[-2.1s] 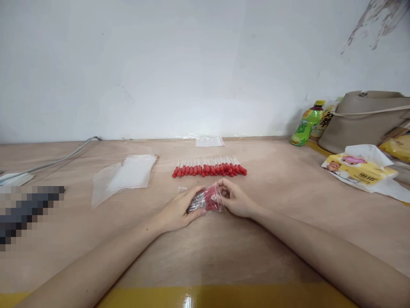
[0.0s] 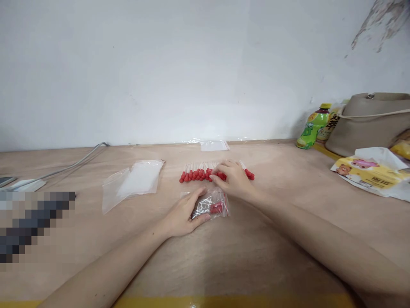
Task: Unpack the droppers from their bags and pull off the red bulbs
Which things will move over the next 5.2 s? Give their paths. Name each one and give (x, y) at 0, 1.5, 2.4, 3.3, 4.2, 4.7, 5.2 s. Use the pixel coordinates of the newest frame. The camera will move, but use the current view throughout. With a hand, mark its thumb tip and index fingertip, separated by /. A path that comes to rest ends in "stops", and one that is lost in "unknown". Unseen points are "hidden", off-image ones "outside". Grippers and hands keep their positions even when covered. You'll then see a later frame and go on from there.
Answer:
clear zip bag: (212, 204) (213, 205) (214, 207) (213, 206) (161, 174) (121, 187) (120, 197)
small bunch of red-bulb droppers: (213, 208) (234, 178) (205, 172) hidden hidden hidden hidden
left hand: (209, 216)/(207, 190) (210, 219)/(212, 193) (209, 222)/(213, 199) (205, 222)/(210, 198) (148, 168)/(144, 164) (160, 172)/(158, 170) (198, 169)/(193, 173)
right hand: (213, 177)/(214, 178) (244, 173)/(241, 170) (203, 176)/(199, 169) (226, 226)/(224, 223) (226, 230)/(221, 219) stops

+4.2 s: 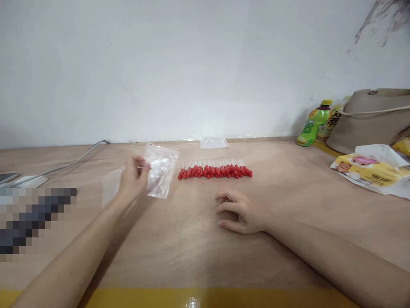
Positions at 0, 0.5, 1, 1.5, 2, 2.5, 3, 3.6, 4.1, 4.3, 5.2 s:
clear zip bag: (160, 171) (120, 183) (118, 193) stops
red dropper bulb: hidden hidden (190, 171) (195, 178) (204, 195) (207, 196) hidden hidden hidden hidden (171, 182)
clear glass dropper tube: hidden hidden (193, 162) (210, 171) (215, 195) (214, 196) (216, 195) (215, 195) (216, 195) (216, 196) (220, 186)
left hand: (146, 165)/(143, 161) (159, 169)/(157, 167) (197, 166)/(191, 170) (193, 182)/(193, 180) (202, 199)/(202, 196) (212, 199)/(216, 192) (214, 197)/(219, 192) (212, 197)/(217, 197) (211, 197)/(217, 198) (208, 197)/(214, 197) (178, 183)/(174, 181)
right hand: (222, 226)/(218, 215) (221, 225)/(217, 216) (221, 225)/(217, 215) (227, 196)/(223, 182) (218, 199)/(214, 194) (218, 199)/(212, 191) (218, 197)/(211, 194) (219, 197)/(214, 200) (222, 197)/(216, 202) (223, 197)/(217, 200) (223, 189)/(219, 190)

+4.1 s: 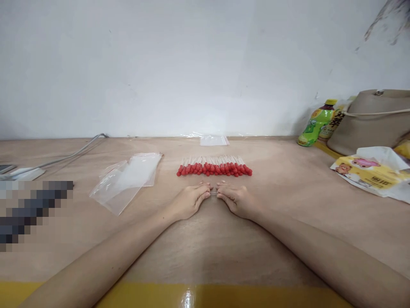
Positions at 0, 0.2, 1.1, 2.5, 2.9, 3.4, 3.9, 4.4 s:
clear glass dropper tube: (215, 193) (215, 194) (219, 184) (216, 186) stops
red dropper bulb: hidden hidden hidden (181, 168) (204, 190) (209, 195) hidden hidden
clear glass dropper tube: hidden hidden hidden (187, 160) (216, 188) (216, 195) (214, 197) (214, 200)
left hand: (209, 194)/(215, 195) (207, 194)/(213, 194) (176, 180)/(172, 177) (182, 171)/(183, 168) (198, 194)/(203, 192) (213, 197)/(217, 191) (210, 200)/(215, 196) (210, 202)/(215, 201)
right hand: (220, 195)/(215, 200) (222, 195)/(215, 198) (222, 187)/(218, 188) (220, 184)/(219, 180) (219, 200)/(216, 180) (219, 197)/(214, 194) (218, 200)/(210, 198) (218, 203)/(211, 202)

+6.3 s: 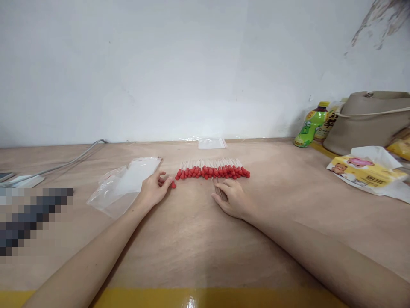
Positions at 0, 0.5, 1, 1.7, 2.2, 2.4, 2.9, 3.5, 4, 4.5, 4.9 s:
red dropper bulb: (161, 181) hidden hidden (169, 182) stops
red dropper bulb: hidden hidden (189, 173) (199, 188) (202, 196) (204, 199) hidden hidden hidden (163, 175) (164, 178)
clear glass dropper tube: hidden hidden (191, 163) (212, 181) (214, 195) (212, 199) (211, 201) (211, 205) (218, 194) (222, 185) hidden
left hand: (172, 179)/(167, 174) (187, 181)/(189, 174) (193, 173)/(196, 170) (189, 196)/(198, 190) (198, 204)/(206, 193) (207, 203)/(211, 195) (208, 205)/(213, 202) (206, 207)/(209, 208) (189, 196)/(194, 195) (161, 175)/(163, 170) (169, 178)/(169, 174)
right hand: (216, 194)/(216, 192) (212, 204)/(210, 191) (212, 206)/(208, 194) (224, 190)/(223, 173) (219, 196)/(216, 196) (217, 202)/(215, 201) (216, 205)/(208, 203) (218, 208)/(212, 204) (225, 198)/(219, 194) (228, 188)/(224, 190) (215, 203)/(219, 194)

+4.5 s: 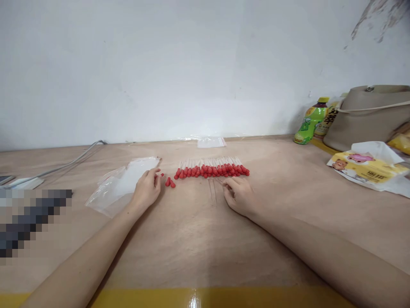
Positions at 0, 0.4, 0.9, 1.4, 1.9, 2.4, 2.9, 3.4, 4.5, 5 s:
red dropper bulb: hidden hidden (188, 173) (189, 165) (191, 185) (202, 194) (206, 196) hidden hidden (152, 174)
clear glass dropper tube: hidden hidden (191, 163) (195, 156) (205, 181) (215, 193) (213, 196) (213, 198) (212, 201) (221, 184)
left hand: (160, 175)/(162, 170) (168, 177)/(168, 174) (195, 174)/(194, 169) (189, 169)/(190, 166) (183, 192)/(183, 187) (194, 197)/(196, 193) (210, 198)/(214, 193) (210, 202)/(214, 200) (201, 202)/(207, 203) (159, 171)/(160, 172)
right hand: (227, 187)/(223, 189) (214, 202)/(218, 193) (213, 200)/(218, 192) (215, 195)/(219, 191) (216, 198)/(212, 177) (216, 196)/(211, 189) (215, 198)/(212, 195) (217, 203)/(211, 202) (224, 203)/(215, 201) (227, 186)/(223, 185)

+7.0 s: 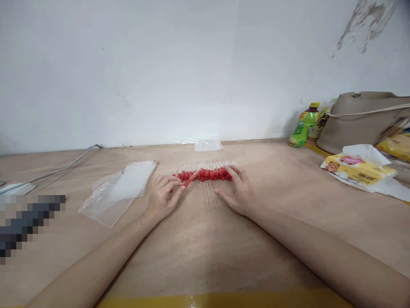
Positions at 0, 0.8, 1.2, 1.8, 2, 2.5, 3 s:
red dropper bulb: (186, 182) (201, 197) (204, 200) hidden hidden hidden (148, 180)
clear glass dropper tube: (195, 174) (212, 197) (210, 201) (209, 203) (210, 204) (218, 190) (220, 187)
left hand: (182, 188)/(183, 186) (199, 202)/(202, 194) (206, 200)/(209, 197) (204, 204)/(207, 206) (203, 206)/(207, 207) (184, 189)/(188, 191) (155, 178)/(152, 178)
right hand: (218, 190)/(224, 166) (217, 198)/(217, 199) (213, 203)/(210, 197) (214, 206)/(210, 206) (216, 207)/(211, 205) (225, 195)/(219, 193) (226, 190)/(221, 188)

